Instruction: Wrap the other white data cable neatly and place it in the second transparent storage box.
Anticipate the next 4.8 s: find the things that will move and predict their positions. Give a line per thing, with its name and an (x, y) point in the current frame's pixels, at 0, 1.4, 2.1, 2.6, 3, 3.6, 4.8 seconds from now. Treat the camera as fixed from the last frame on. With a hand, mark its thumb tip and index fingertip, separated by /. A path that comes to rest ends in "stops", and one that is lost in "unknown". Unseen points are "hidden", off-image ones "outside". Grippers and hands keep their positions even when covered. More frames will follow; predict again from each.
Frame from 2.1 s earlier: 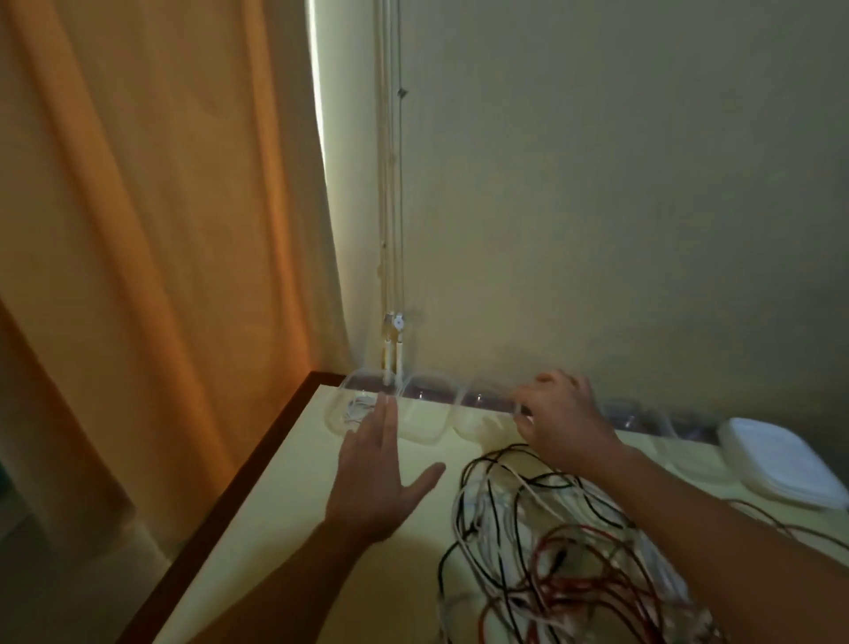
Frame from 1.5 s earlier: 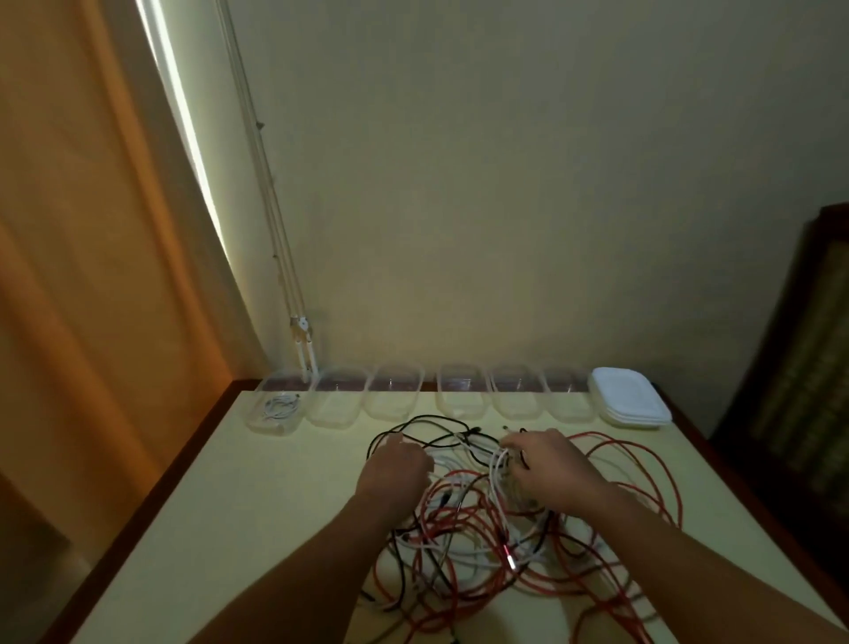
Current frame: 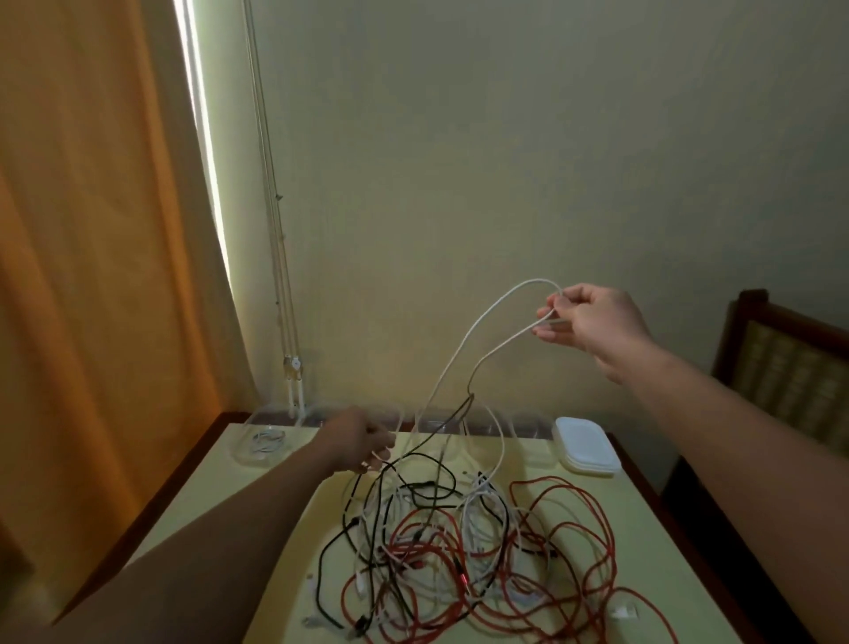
white data cable: (511, 312) (499, 361) (461, 316) (505, 357) (508, 362) (495, 318) (657, 592)
left hand: (390, 438)/(387, 449) (473, 376)/(479, 390) (466, 269)/(476, 280) (430, 375)/(432, 347) (507, 390)/(510, 394) (493, 246)/(490, 258) (543, 354)/(570, 352)
right hand: (559, 300)/(549, 307) (530, 390)/(519, 380) (472, 459)/(484, 478) (523, 331)/(513, 353) (551, 301)/(537, 327) (477, 447)/(476, 462) (569, 385)/(527, 410)

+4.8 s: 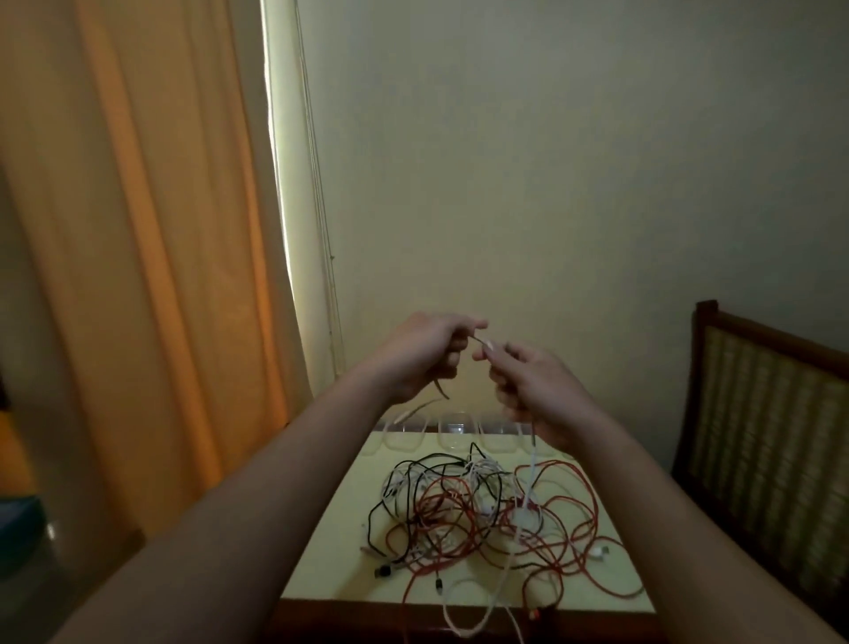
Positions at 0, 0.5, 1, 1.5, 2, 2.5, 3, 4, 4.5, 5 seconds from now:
white data cable: (531, 432) (526, 360) (539, 401) (488, 426) (505, 400) (478, 425) (483, 420) (501, 428) (491, 423) (428, 340)
left hand: (472, 328)/(489, 329) (459, 353)/(468, 325) (458, 381)/(464, 352) (450, 385)/(448, 392) (486, 416)/(485, 423) (400, 368)/(414, 351) (437, 364)/(444, 341) (473, 354)/(503, 362) (467, 351)/(490, 357) (364, 332)/(386, 312)
right hand: (488, 343)/(473, 359) (539, 357)/(535, 374) (559, 401)/(553, 422) (508, 413)/(503, 438) (518, 401)/(506, 430) (510, 436)/(512, 459) (503, 415)/(503, 438) (503, 361)/(491, 410) (504, 363)/(489, 401) (545, 405)/(545, 424)

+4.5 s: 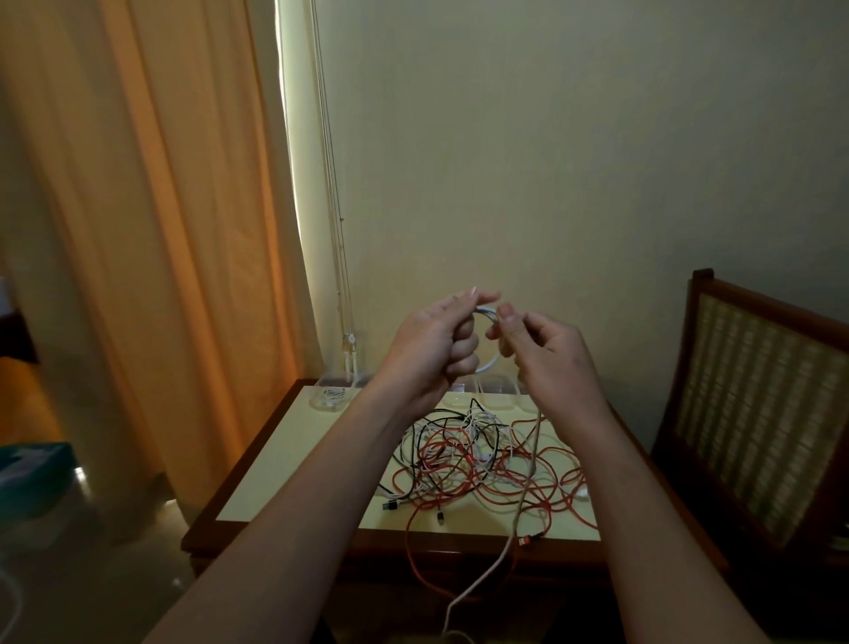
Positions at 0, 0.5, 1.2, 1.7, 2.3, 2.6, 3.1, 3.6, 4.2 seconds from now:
white data cable: (494, 356) (439, 286) (483, 330) (495, 337) (501, 335) (494, 339) (422, 284) (448, 331) (500, 337)
left hand: (474, 293)/(495, 299) (382, 277)/(403, 259) (470, 307)/(497, 312) (477, 287)/(507, 295) (479, 295)/(514, 294) (476, 288)/(500, 294) (388, 264)/(400, 252) (422, 266)/(438, 253) (493, 291)/(521, 301)
right hand: (507, 304)/(492, 338) (541, 345)/(540, 362) (505, 296)/(500, 338) (508, 294)/(492, 354) (515, 293)/(505, 336) (503, 298)/(497, 344) (557, 338)/(552, 348) (530, 336)/(520, 366) (533, 292)/(525, 318)

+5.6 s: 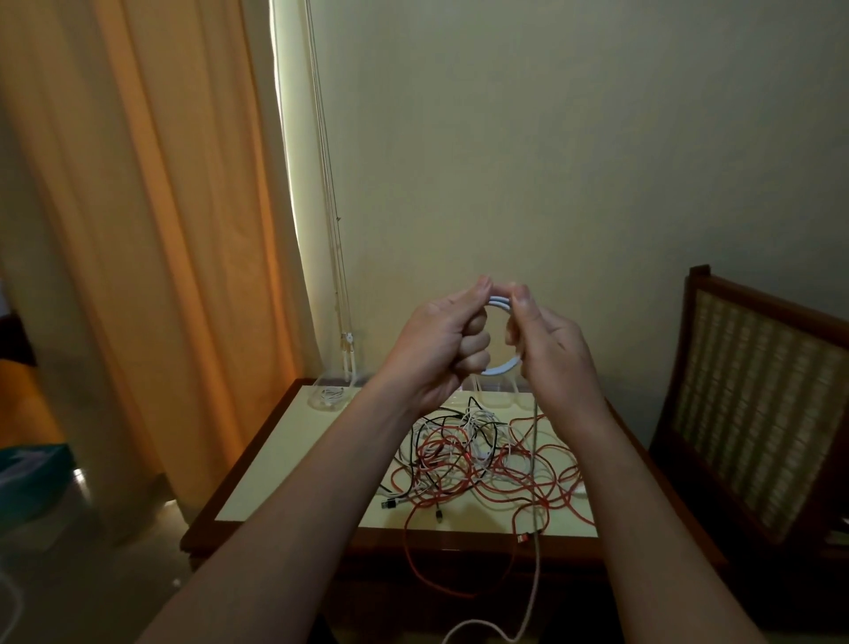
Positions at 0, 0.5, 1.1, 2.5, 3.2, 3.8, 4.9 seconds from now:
white data cable: (499, 336) (414, 281) (453, 330) (491, 336) (402, 292) (473, 336) (492, 341)
left hand: (489, 282)/(515, 294) (376, 247)/(396, 245) (444, 286)/(455, 272) (484, 279)/(507, 293) (373, 277)/(388, 256) (469, 303)/(484, 298) (483, 295)/(505, 298)
right hand: (522, 286)/(484, 309) (549, 323)/(548, 330) (497, 322)/(493, 358) (510, 292)/(484, 333) (541, 333)/(541, 348) (520, 307)/(510, 350) (515, 290)/(478, 308)

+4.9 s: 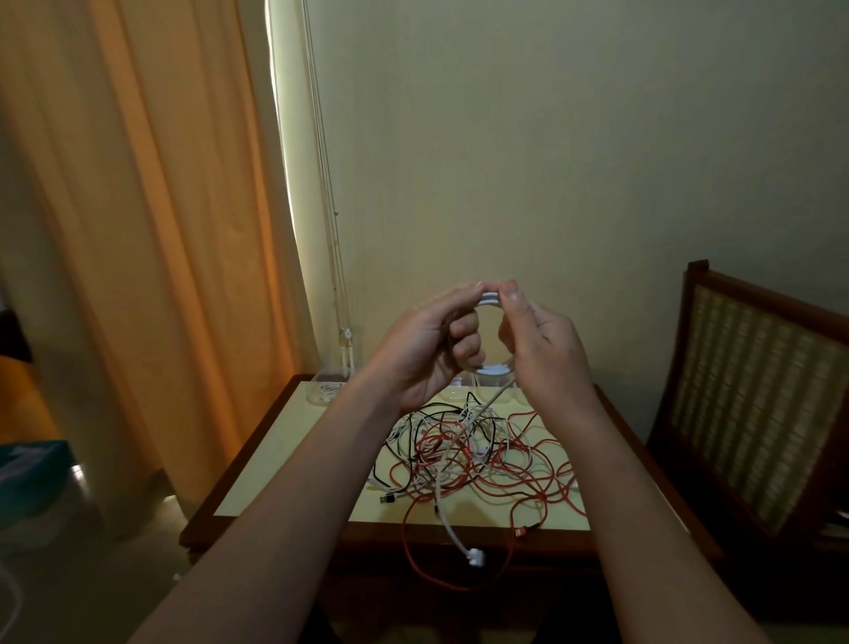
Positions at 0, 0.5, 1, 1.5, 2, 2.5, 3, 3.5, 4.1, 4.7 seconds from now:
white data cable: (491, 335) (489, 330) (409, 282) (449, 316) (483, 359) (491, 350) (465, 334) (484, 356) (477, 354) (458, 350)
left hand: (481, 288)/(503, 292) (473, 278)/(492, 283) (386, 252)/(400, 242) (443, 282)/(459, 273) (492, 314)/(505, 331) (491, 297)/(502, 309) (465, 286)/(482, 294) (487, 307)/(503, 314) (481, 308)/(496, 306) (466, 300)/(475, 300)
right hand: (514, 284)/(476, 301) (514, 278)/(483, 322) (541, 314)/(540, 333) (497, 331)/(494, 359) (509, 309)/(520, 334) (506, 297)/(507, 349) (518, 332)/(491, 337) (528, 328)/(521, 323) (496, 367)/(477, 347) (487, 369)/(479, 371)

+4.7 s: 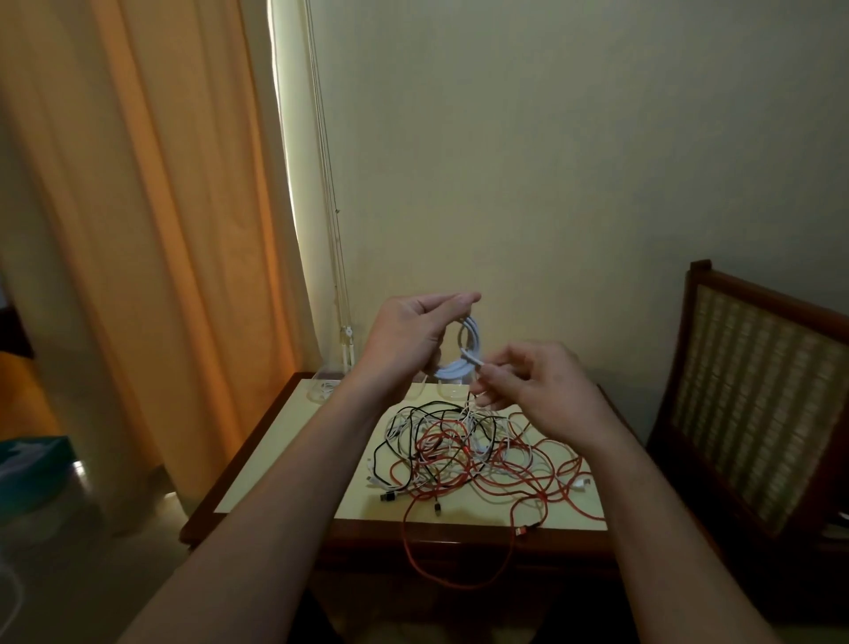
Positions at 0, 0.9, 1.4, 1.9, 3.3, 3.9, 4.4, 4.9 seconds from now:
white data cable: (459, 348) (471, 329) (474, 327) (470, 345) (447, 330) (466, 319) (465, 329) (470, 345)
left hand: (468, 298)/(477, 298) (466, 286)/(477, 286) (467, 287)/(477, 281) (469, 304)/(475, 309) (439, 287)/(444, 292) (442, 283)/(456, 283) (460, 293)/(468, 293) (459, 318)/(480, 311)
right hand: (488, 368)/(480, 369) (530, 337)/(521, 333) (507, 335)/(498, 324) (468, 348)/(452, 346) (479, 362)/(478, 366) (477, 335)/(480, 331) (477, 347)/(476, 338) (488, 353)/(469, 334)

